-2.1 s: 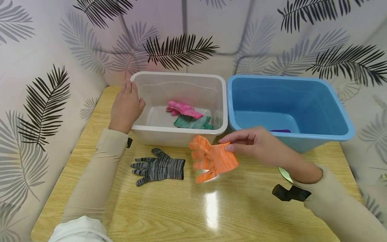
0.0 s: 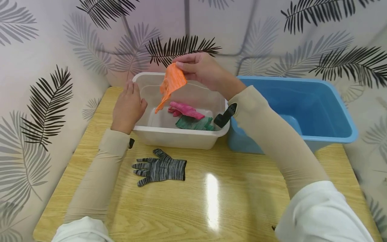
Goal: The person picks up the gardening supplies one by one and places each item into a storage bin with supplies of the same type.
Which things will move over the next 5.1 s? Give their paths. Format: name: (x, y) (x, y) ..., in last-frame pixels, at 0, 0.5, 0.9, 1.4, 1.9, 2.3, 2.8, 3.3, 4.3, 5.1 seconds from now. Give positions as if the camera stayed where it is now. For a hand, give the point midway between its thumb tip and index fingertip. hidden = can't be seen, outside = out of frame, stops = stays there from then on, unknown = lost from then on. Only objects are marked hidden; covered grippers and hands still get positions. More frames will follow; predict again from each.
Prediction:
orange glove: (172, 83) (168, 89) (167, 96) (164, 103) (166, 108) (170, 110) (177, 124) stops
right hand: (178, 69) (173, 76) (172, 84) (168, 90) (169, 93) (170, 93) (171, 92) (171, 93) (173, 100) (182, 158)

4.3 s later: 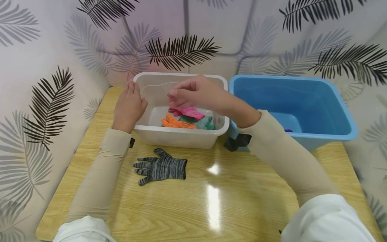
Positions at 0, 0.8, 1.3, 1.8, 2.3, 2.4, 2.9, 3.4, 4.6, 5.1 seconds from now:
right hand: (173, 99) (182, 157) (181, 159) (184, 159) (184, 159) (184, 159) (184, 160) (182, 160) (185, 156) (187, 159)

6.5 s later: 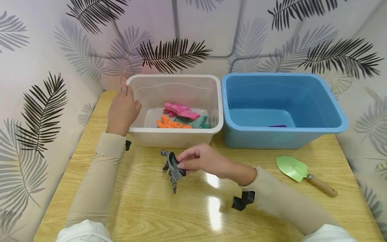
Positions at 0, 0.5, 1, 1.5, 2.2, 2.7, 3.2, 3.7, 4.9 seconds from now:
gray striped glove: (173, 169) (173, 156) (178, 127) (178, 95) (166, 74) (159, 83) (159, 93) (161, 94) (167, 103)
right hand: (181, 160) (183, 147) (190, 118) (190, 85) (177, 65) (167, 74) (166, 84) (168, 85) (170, 93)

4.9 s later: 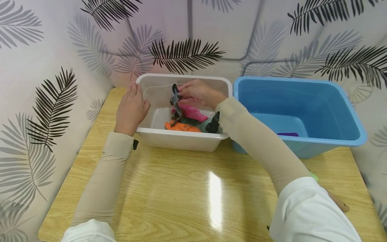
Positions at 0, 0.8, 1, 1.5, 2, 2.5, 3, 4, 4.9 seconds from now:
gray striped glove: (176, 104) (182, 107) (183, 107) (185, 108) (188, 115) stops
right hand: (180, 94) (190, 100) (193, 99) (196, 99) (202, 97) (209, 95) (247, 85) (340, 90) (337, 98)

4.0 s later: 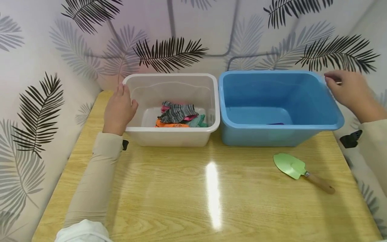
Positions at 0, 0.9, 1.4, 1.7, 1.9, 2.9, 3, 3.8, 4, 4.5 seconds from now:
right hand: (317, 80) (315, 88) (314, 87) stops

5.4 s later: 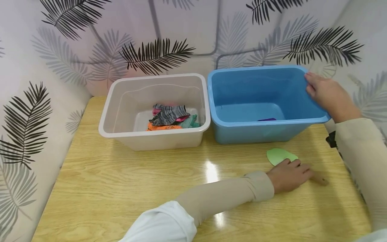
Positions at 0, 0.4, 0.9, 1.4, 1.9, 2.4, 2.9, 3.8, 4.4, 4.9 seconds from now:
green trowel with wooden handle: (296, 166) (292, 171) (288, 176) (288, 170) (284, 164) (282, 156) (282, 146) (280, 111) (264, 80) (256, 71)
left hand: (300, 173) (296, 174) (292, 179) (292, 174) (286, 165) (284, 155) (283, 143) (280, 105) (261, 74) (253, 64)

